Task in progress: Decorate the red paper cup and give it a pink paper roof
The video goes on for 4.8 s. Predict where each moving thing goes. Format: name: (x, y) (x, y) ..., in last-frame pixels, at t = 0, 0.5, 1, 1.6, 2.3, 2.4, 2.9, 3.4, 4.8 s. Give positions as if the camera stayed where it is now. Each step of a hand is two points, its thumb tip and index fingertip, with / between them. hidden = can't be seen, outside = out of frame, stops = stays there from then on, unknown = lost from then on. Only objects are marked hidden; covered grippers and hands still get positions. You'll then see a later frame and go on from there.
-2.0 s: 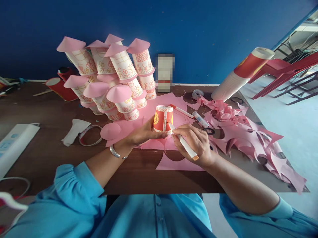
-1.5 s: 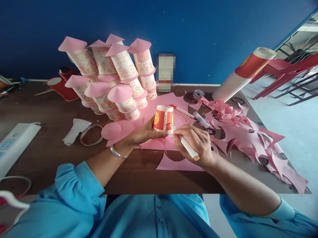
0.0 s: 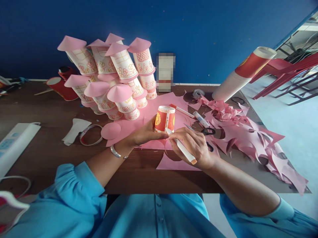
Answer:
white craft knife with orange end: (182, 147) (183, 146) (183, 146) (183, 145) (185, 145) (185, 145) (188, 142) (188, 143) (184, 147)
right hand: (171, 137)/(171, 140) (173, 136)/(171, 137) (173, 136)/(171, 138) (172, 136)/(171, 136) (175, 135)/(172, 137) (175, 135)/(172, 137) (178, 133)/(175, 133) (177, 133)/(174, 134) (173, 137)/(171, 137)

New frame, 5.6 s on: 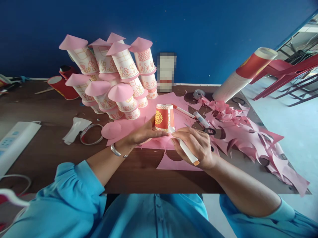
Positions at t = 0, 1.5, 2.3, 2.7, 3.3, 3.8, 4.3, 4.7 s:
right hand: (174, 138)/(172, 137) (172, 138)/(170, 138) (175, 138)/(173, 142) (172, 138)/(171, 141) (177, 135)/(175, 138) (175, 140)/(173, 144) (172, 140)/(170, 142) (171, 138)/(169, 141)

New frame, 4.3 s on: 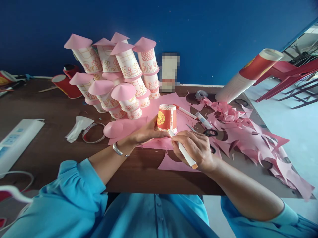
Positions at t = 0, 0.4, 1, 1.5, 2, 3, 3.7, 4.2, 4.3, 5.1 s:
white craft knife with orange end: (183, 150) (183, 148) (181, 149) (188, 154) (187, 145) (188, 148) (190, 151) (189, 151) (189, 151) (188, 147)
left hand: (171, 135)/(173, 122) (171, 135)/(173, 120) (172, 137)/(172, 121) (172, 136)/(173, 120) (167, 132)/(171, 127) (173, 136)/(175, 115) (173, 137)/(174, 121) (173, 136)/(176, 118) (174, 136)/(176, 118) (171, 134)/(175, 120)
right hand: (174, 140)/(172, 142) (173, 138)/(171, 141) (172, 139)/(170, 141) (175, 141)/(173, 144) (177, 138)/(174, 133) (176, 138)/(175, 137) (178, 140)/(176, 139) (177, 140)/(176, 140) (177, 139)/(175, 140) (177, 139)/(175, 136)

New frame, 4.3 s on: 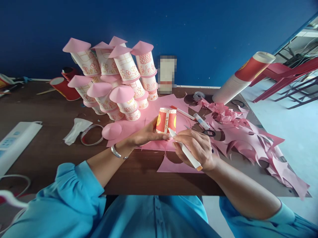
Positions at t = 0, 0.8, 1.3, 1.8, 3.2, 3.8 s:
left hand: (172, 137)/(174, 119) (169, 136)/(173, 121) (164, 134)/(168, 126) (171, 138)/(174, 119) stops

